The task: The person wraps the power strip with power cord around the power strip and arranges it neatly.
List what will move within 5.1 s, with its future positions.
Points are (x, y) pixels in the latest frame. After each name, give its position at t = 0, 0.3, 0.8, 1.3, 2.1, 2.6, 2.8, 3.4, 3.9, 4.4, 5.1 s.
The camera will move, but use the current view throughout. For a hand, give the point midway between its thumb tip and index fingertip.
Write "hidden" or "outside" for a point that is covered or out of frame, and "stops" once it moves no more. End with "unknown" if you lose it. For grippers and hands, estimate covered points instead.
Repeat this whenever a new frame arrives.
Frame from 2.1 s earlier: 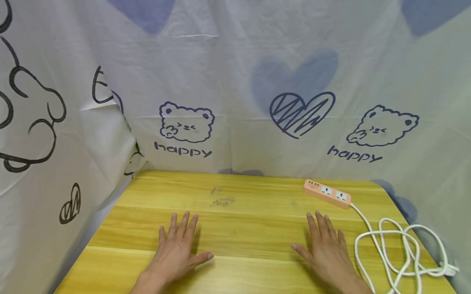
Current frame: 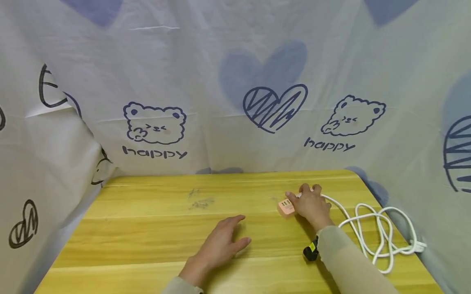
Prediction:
pink power strip with white cord: (296, 203) (296, 210) (295, 216) (291, 219) (268, 234) (247, 244) (242, 247) (242, 256) (258, 238) (274, 224) (301, 206)
left hand: (245, 221) (248, 221) (251, 220) (249, 222) (248, 202) (252, 199) (255, 197) (230, 183) (188, 169) (193, 191) (189, 213)
right hand: (289, 189) (293, 195) (287, 210) (286, 210) (263, 228) (248, 239) (243, 241) (238, 249) (252, 236) (262, 222) (285, 202)

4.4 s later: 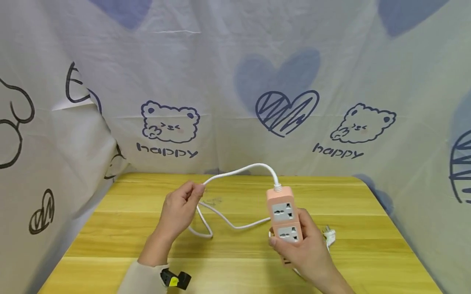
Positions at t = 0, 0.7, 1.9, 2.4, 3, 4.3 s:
pink power strip with white cord: (285, 224) (311, 208) (260, 229) (290, 206) (272, 203) (250, 253)
left hand: (205, 190) (200, 210) (252, 204) (218, 203) (234, 232) (240, 216)
right hand: (271, 222) (294, 204) (249, 225) (274, 204) (264, 203) (245, 251)

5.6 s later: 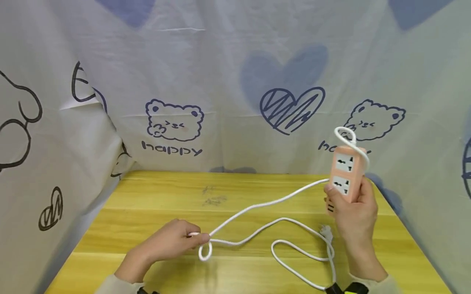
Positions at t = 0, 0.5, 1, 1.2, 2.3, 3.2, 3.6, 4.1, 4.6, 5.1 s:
pink power strip with white cord: (344, 179) (376, 179) (311, 194) (289, 201) (262, 242) (263, 225) (274, 210) (287, 203) (284, 216) (256, 261)
left hand: (203, 236) (176, 201) (196, 205) (239, 220) (238, 196) (251, 211) (248, 213) (236, 224) (230, 219) (247, 209)
right hand: (328, 180) (358, 179) (300, 191) (282, 196) (263, 236) (259, 216) (270, 205) (281, 197) (282, 214) (255, 255)

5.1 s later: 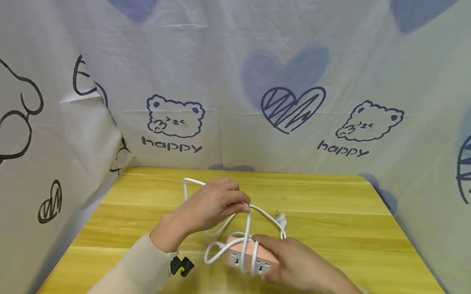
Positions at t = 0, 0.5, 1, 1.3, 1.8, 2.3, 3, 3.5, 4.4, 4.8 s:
pink power strip with white cord: (254, 257) (254, 239) (269, 214) (286, 201) (290, 200) (273, 222) (253, 261) (254, 245) (281, 214) (287, 205)
left hand: (246, 207) (248, 210) (246, 214) (236, 220) (218, 213) (234, 205) (248, 208) (252, 219) (235, 223) (223, 223)
right hand: (253, 252) (253, 232) (265, 209) (280, 196) (285, 196) (269, 222) (250, 256) (252, 239) (280, 207) (284, 200)

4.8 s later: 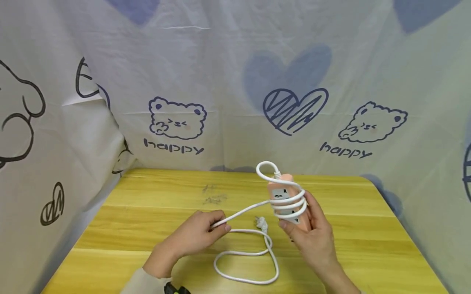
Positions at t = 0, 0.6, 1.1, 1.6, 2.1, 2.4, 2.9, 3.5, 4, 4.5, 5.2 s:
pink power strip with white cord: (289, 207) (310, 200) (280, 213) (292, 209) (279, 214) (282, 214) (264, 232) (250, 263) (253, 250) (258, 231) (268, 217)
left hand: (225, 225) (204, 211) (220, 206) (218, 210) (227, 216) (235, 232) (241, 226) (247, 216) (249, 212) (249, 218) (253, 222)
right hand: (287, 202) (303, 193) (279, 206) (287, 200) (278, 208) (278, 204) (261, 226) (249, 257) (252, 242) (258, 222) (263, 212)

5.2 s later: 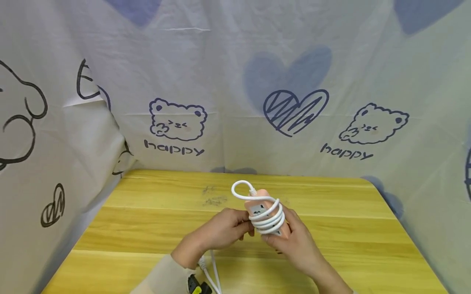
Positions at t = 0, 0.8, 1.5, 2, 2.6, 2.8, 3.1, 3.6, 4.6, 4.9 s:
pink power strip with white cord: (269, 219) (305, 194) (299, 196) (254, 236) (251, 258) (254, 256) (252, 241) (258, 216) (286, 186) (299, 180)
left hand: (253, 224) (238, 219) (243, 222) (254, 209) (245, 203) (244, 205) (246, 206) (242, 209) (235, 217) (223, 221)
right hand: (264, 214) (297, 191) (295, 198) (262, 232) (249, 248) (251, 247) (255, 237) (260, 212) (287, 185) (294, 182)

